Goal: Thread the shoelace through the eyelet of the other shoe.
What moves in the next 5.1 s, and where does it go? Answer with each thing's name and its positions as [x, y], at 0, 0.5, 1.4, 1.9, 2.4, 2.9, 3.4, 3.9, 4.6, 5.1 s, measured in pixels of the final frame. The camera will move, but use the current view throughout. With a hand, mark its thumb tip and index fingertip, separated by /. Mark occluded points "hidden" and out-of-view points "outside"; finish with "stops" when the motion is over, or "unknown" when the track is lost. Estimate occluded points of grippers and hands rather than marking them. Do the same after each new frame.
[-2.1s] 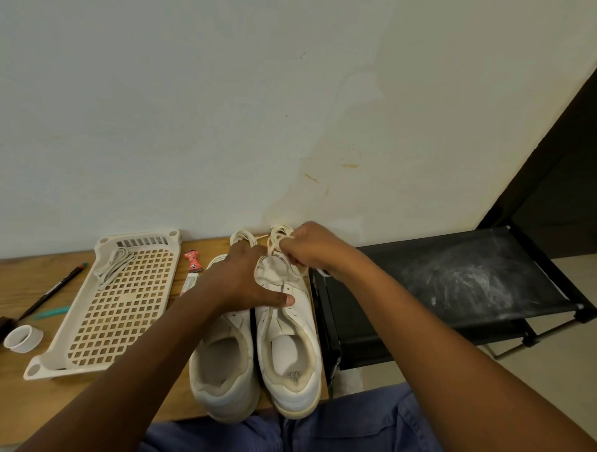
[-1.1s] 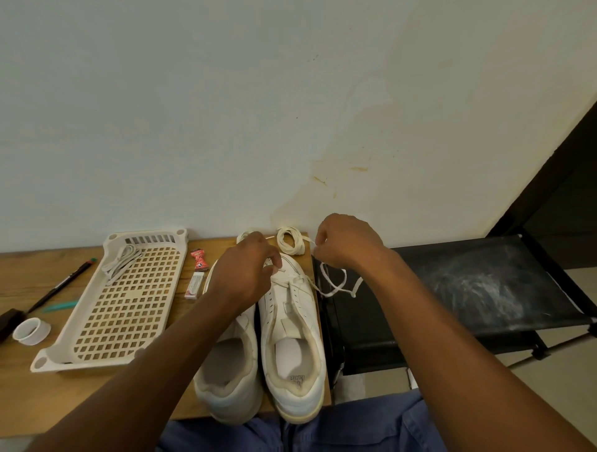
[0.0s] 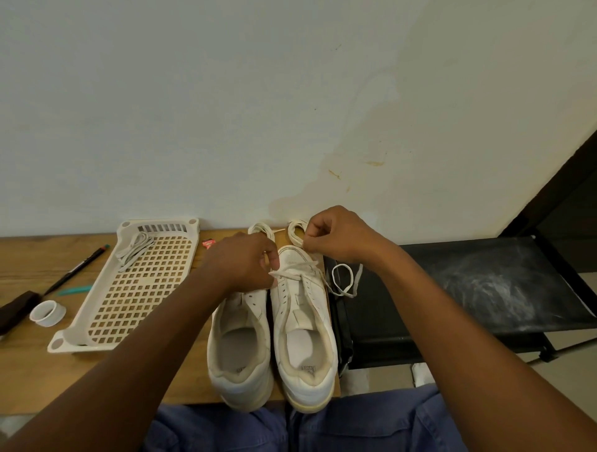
white shoelace: [300, 274] [290, 261] [282, 273] [282, 277] [283, 273] [282, 272] [282, 274] [283, 273] [278, 272] [278, 269]
left hand: [277, 278]/[277, 267] [286, 259]/[282, 250] [280, 283]/[282, 271] [279, 284]/[281, 274] [279, 286]/[280, 274] [276, 286]/[278, 275] [279, 282]/[278, 278] [301, 297]/[283, 272] [289, 288]/[278, 275] [271, 276]/[276, 273]
right hand: [307, 246]/[309, 249] [296, 270]/[293, 270] [293, 274]/[290, 269] [294, 272]/[293, 267] [294, 273]/[302, 262] [289, 277]/[294, 276] [287, 276]/[290, 271] [295, 273]/[293, 274] [291, 273]/[288, 278] [290, 272]/[288, 276]

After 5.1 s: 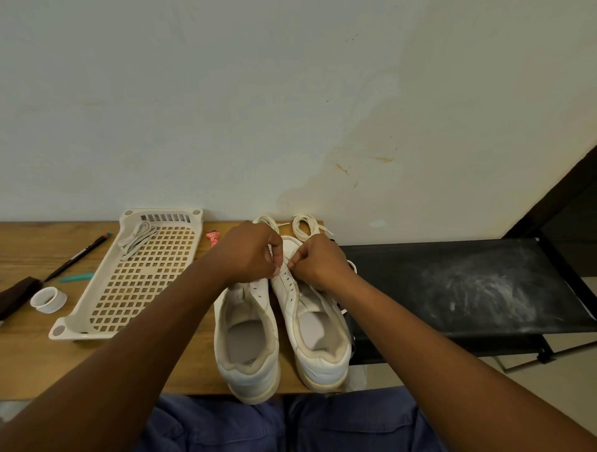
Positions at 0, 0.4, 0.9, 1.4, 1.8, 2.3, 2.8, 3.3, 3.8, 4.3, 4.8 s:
white shoelace: [284, 263] [286, 264] [287, 263] [285, 262] [278, 248] [285, 263] [269, 280] [289, 264] [277, 227] [297, 258] [302, 246]
left hand: [276, 269]/[282, 267] [274, 259]/[278, 268] [278, 260]/[280, 265] [273, 262]/[282, 265] [260, 211]/[262, 219] [283, 255]/[275, 257] [244, 193]/[249, 203] [285, 252]/[268, 262] [270, 179]/[277, 198] [252, 200]/[275, 189] [286, 190]/[300, 178]
right hand: [294, 266]/[292, 271] [295, 270]/[294, 271] [296, 272]/[291, 271] [292, 268]/[288, 269] [290, 251]/[286, 251] [280, 275]/[280, 250] [278, 277]/[283, 251] [284, 276]/[284, 250] [285, 271]/[288, 246] [323, 217]/[304, 206] [325, 186]/[305, 175]

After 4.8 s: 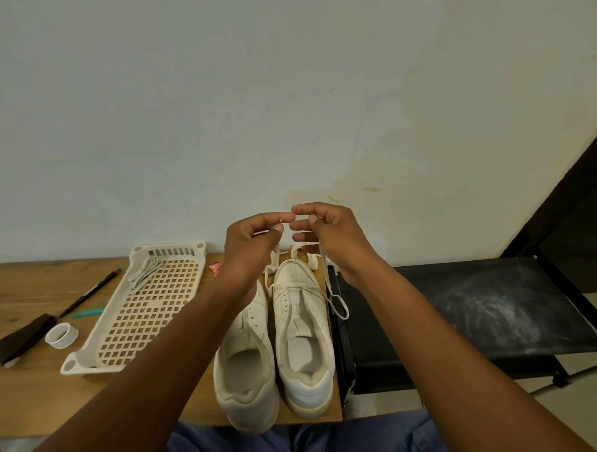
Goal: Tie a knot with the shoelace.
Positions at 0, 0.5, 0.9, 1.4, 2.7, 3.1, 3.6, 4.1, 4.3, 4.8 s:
white shoelace: [295, 275] [298, 262] [298, 263] [294, 259] [295, 261] [296, 262] [299, 247] [309, 193] [303, 180] [301, 151]
left hand: [277, 225]/[290, 213] [293, 227]/[294, 219] [293, 232]/[294, 220] [281, 225]/[277, 216] [284, 230]/[288, 209] [287, 232]/[290, 210] [307, 284]/[299, 251] [309, 293]/[299, 263] [309, 293]/[296, 266] [307, 294]/[294, 265]
right hand: [314, 218]/[295, 209] [300, 218]/[289, 191] [297, 213]/[291, 189] [294, 224]/[290, 222] [292, 228]/[291, 225] [293, 226]/[290, 226] [296, 184]/[287, 187] [307, 35]/[296, 48] outside/[289, 7] outside

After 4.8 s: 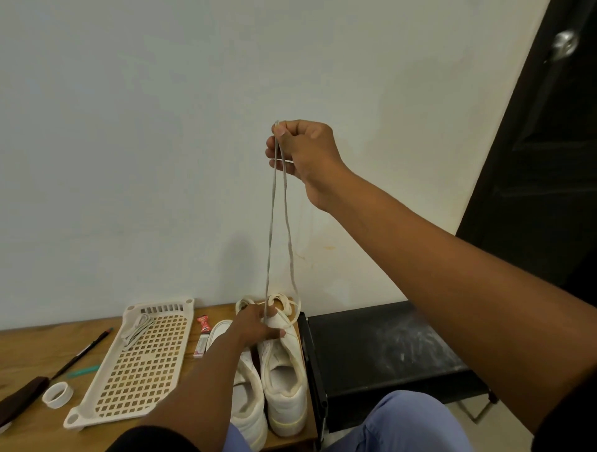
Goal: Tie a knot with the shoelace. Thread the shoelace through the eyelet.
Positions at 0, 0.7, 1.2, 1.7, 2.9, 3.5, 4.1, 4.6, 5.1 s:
white shoelace: [281, 233] [275, 212] [271, 211] [269, 211] [286, 315] [270, 326] [268, 326] [268, 327] [251, 328]
left hand: [284, 332]/[273, 311] [281, 334]/[273, 310] [283, 335]/[274, 312] [283, 334]/[274, 312] [240, 324]/[240, 303] [258, 336]/[261, 335] [262, 338]/[262, 333] [265, 338]/[265, 334] [231, 301]/[236, 301]
right hand: [278, 131]/[270, 139] [277, 85]/[268, 93] [271, 88]/[260, 94] [268, 90]/[258, 96] [329, 238]/[326, 237] [280, 326]/[274, 326] [273, 332]/[276, 330] [270, 336]/[274, 332] [263, 339]/[263, 323]

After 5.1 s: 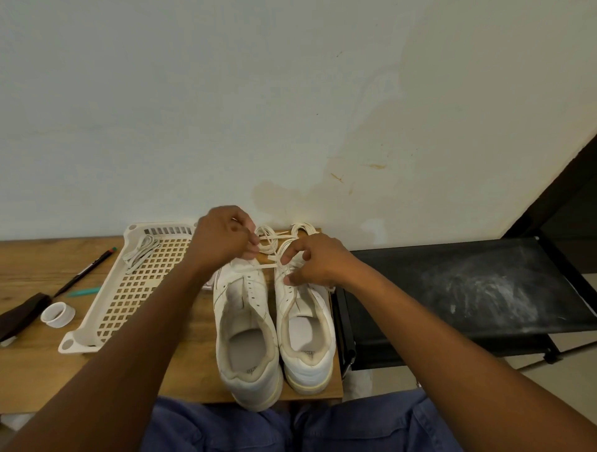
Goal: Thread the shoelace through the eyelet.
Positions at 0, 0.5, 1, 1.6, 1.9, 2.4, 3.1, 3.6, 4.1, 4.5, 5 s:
white shoelace: [266, 266] [277, 269] [264, 268] [261, 266] [273, 262] [272, 262] [275, 269] [270, 263] [292, 263] [289, 246] [289, 219]
left hand: [240, 231]/[247, 231] [278, 277]/[273, 277] [275, 246]/[260, 254] [261, 226]/[264, 233] [278, 271]/[282, 258] [261, 247]/[258, 246] [243, 270]/[231, 266] [257, 240]/[240, 268] [265, 212]/[267, 240] [265, 192]/[281, 206] [206, 174]/[221, 175]
right hand: [281, 280]/[281, 261] [279, 287]/[282, 265] [280, 288]/[285, 266] [282, 288]/[287, 261] [283, 289]/[287, 262] [283, 287]/[287, 260] [296, 252]/[296, 253] [276, 269]/[281, 268] [300, 187]/[292, 200] [283, 216]/[281, 231] [317, 231]/[313, 235]

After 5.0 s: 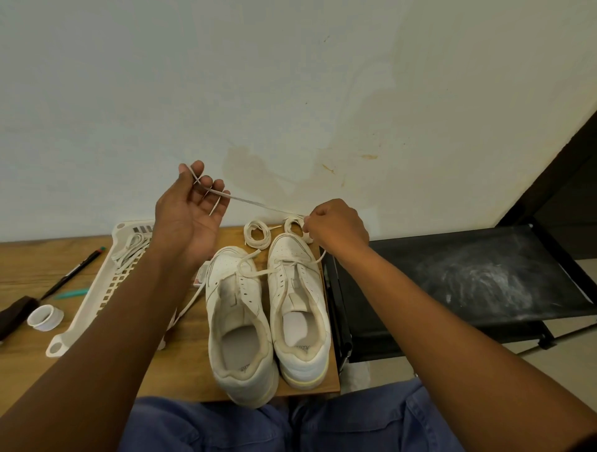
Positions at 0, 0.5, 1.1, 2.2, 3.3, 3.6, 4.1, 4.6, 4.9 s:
white shoelace: [280, 212] [272, 229] [281, 260] [298, 260] [302, 261] [301, 257] [316, 254] [311, 234] [300, 262]
left hand: [192, 168]/[208, 169] [237, 175]/[253, 189] [272, 219]/[275, 217] [291, 261]/[295, 262] [297, 265]/[293, 268] [299, 258]/[296, 259] [303, 272]/[292, 230] [302, 272]/[287, 227] [301, 273]/[286, 229]
right hand: [310, 224]/[306, 228] [270, 233]/[265, 220] [291, 276]/[309, 269] [309, 267]/[311, 270] [308, 262]/[311, 271] [304, 261]/[308, 267] [312, 199]/[316, 209] [312, 206]/[311, 211] [310, 270]/[325, 266]

